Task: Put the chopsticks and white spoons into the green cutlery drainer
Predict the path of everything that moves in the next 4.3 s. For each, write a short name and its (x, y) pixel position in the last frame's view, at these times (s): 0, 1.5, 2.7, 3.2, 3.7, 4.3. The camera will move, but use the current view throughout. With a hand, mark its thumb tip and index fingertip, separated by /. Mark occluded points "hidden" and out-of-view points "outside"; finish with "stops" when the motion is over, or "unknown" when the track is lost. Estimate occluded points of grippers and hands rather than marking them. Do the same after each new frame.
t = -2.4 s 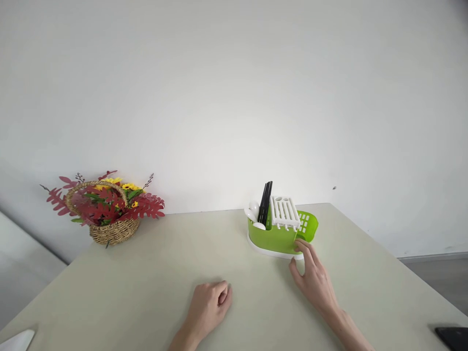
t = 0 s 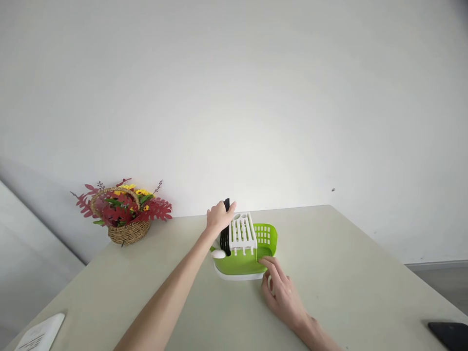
bundle of black chopsticks: (225, 232) (130, 318) stops
bunch of white spoons: (217, 248) (217, 248) (217, 248) (220, 240) (222, 235) (222, 236)
left hand: (235, 202)/(230, 208) (159, 253)/(156, 270) (194, 259)/(192, 246) (224, 252)/(226, 250) (227, 237)/(234, 223) (227, 234)/(229, 232)

